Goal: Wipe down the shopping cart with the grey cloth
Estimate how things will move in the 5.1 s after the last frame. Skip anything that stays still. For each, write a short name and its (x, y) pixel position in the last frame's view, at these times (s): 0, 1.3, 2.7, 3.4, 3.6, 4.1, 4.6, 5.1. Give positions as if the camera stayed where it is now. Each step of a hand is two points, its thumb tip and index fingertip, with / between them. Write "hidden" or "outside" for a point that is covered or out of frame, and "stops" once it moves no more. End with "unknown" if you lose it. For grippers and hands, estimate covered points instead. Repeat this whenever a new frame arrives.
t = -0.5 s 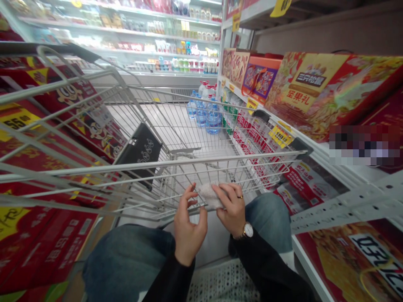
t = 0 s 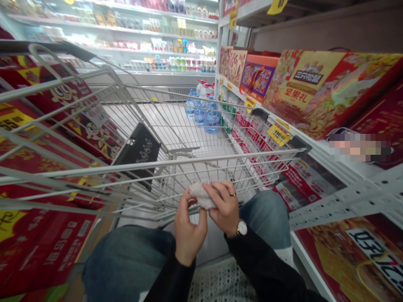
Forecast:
grey cloth: (202, 195) (186, 184) (172, 197) (160, 194) (150, 189) (146, 185) (147, 186) (166, 196)
metal wire shopping cart: (171, 153) (164, 154) (162, 153) stops
left hand: (201, 206)/(193, 191) (175, 206)/(160, 196) (170, 212)/(163, 201) (158, 216)/(144, 208) (158, 213)/(131, 200) (159, 202)/(144, 190) (160, 204)/(145, 190) (166, 207)/(144, 189)
right hand: (215, 201)/(204, 185) (203, 193)/(188, 174) (187, 200)/(173, 186) (177, 198)/(161, 183) (169, 195)/(154, 180) (161, 193)/(147, 176) (162, 195)/(150, 175) (179, 203)/(169, 187)

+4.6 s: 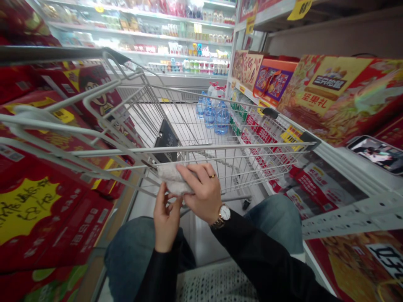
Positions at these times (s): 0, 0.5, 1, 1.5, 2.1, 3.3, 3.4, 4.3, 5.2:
grey cloth: (173, 178) (186, 190) (201, 200) (205, 201) (206, 201) (207, 197) (205, 194) (213, 201) (217, 199)
left hand: (181, 197)/(166, 183) (186, 200)/(166, 182) (187, 201)/(167, 183) (188, 202)/(170, 184) (189, 201)/(172, 184) stops
right hand: (185, 188)/(177, 168) (197, 197)/(189, 182) (210, 208)/(201, 195) (213, 208)/(205, 196) (214, 208)/(206, 196) (217, 205)/(208, 190) (216, 202)/(208, 186) (221, 208)/(213, 194) (224, 205)/(218, 192)

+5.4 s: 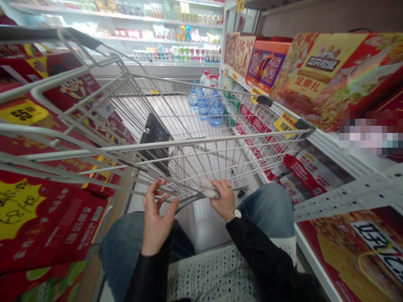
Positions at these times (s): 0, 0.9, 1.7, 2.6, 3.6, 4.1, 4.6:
grey cloth: (209, 189) (213, 191) (215, 184) (225, 185) (228, 182) (232, 181) (228, 182)
left hand: (178, 199)/(159, 182) (174, 199)/(157, 182) (175, 199)/(157, 183) (176, 198)/(158, 183) (178, 198)/(158, 182) (177, 196)/(152, 183) (169, 194)/(141, 188)
right hand: (216, 195)/(209, 183) (219, 197)/(212, 185) (221, 191)/(216, 177) (229, 190)/(226, 179) (231, 187)/(230, 176) (233, 185)/(234, 175) (231, 187)/(229, 175)

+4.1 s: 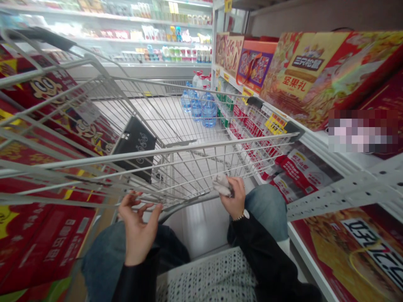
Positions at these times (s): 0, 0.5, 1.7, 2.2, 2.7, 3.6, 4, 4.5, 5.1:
left hand: (162, 206)/(134, 194) (153, 205)/(120, 200) (209, 199)/(203, 183) (205, 199)/(202, 186) (201, 198)/(198, 187) (198, 197)/(195, 187) (196, 198)/(192, 187) (195, 197)/(191, 188) (192, 198)/(188, 189)
right hand: (223, 190)/(223, 179) (221, 192)/(218, 179) (226, 191)/(224, 182) (226, 191)/(225, 181) (224, 192)/(224, 182) (225, 193)/(225, 186) (224, 195)/(224, 190) (224, 195)/(225, 190) (227, 192)/(227, 184)

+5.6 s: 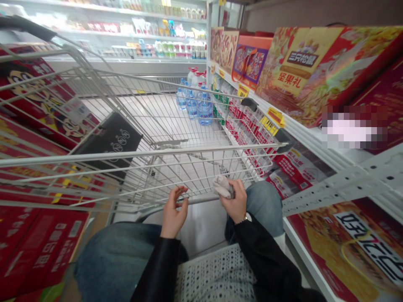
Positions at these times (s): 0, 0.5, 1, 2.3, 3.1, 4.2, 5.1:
grey cloth: (223, 186) (225, 187) (227, 186) (228, 189) (231, 187) (231, 191) (233, 188)
left hand: (188, 198)/(183, 188) (187, 198)/(182, 188) (186, 198)/(181, 188) (183, 198)/(178, 189) (182, 199)/(177, 190) (177, 198)/(174, 190) (209, 200)/(207, 185)
right hand: (222, 190)/(224, 182) (224, 190)/(225, 182) (225, 189)/(227, 182) (226, 192)/(228, 187) (230, 190)/(231, 183) (231, 193)/(232, 187) (232, 190)/(234, 182)

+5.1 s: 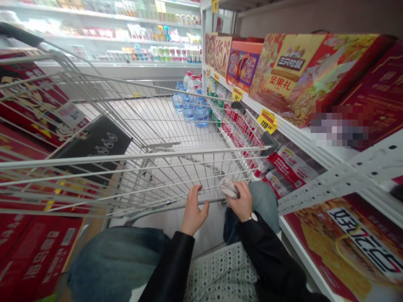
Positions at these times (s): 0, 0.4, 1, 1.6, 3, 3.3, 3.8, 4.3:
grey cloth: (229, 189) (228, 190) (229, 188) (230, 188) (235, 188) (236, 189) (239, 189) (240, 190)
left hand: (206, 201)/(203, 187) (202, 202)/(201, 188) (199, 202)/(198, 189) (197, 202)/(196, 190) (195, 203)/(194, 190) stops
right hand: (228, 190)/(230, 183) (227, 193)/(229, 186) (228, 192)/(230, 187) (228, 191)/(231, 183) (234, 191)/(237, 185) (236, 191)/(238, 186) (238, 191)/(241, 186) (239, 192)/(241, 188)

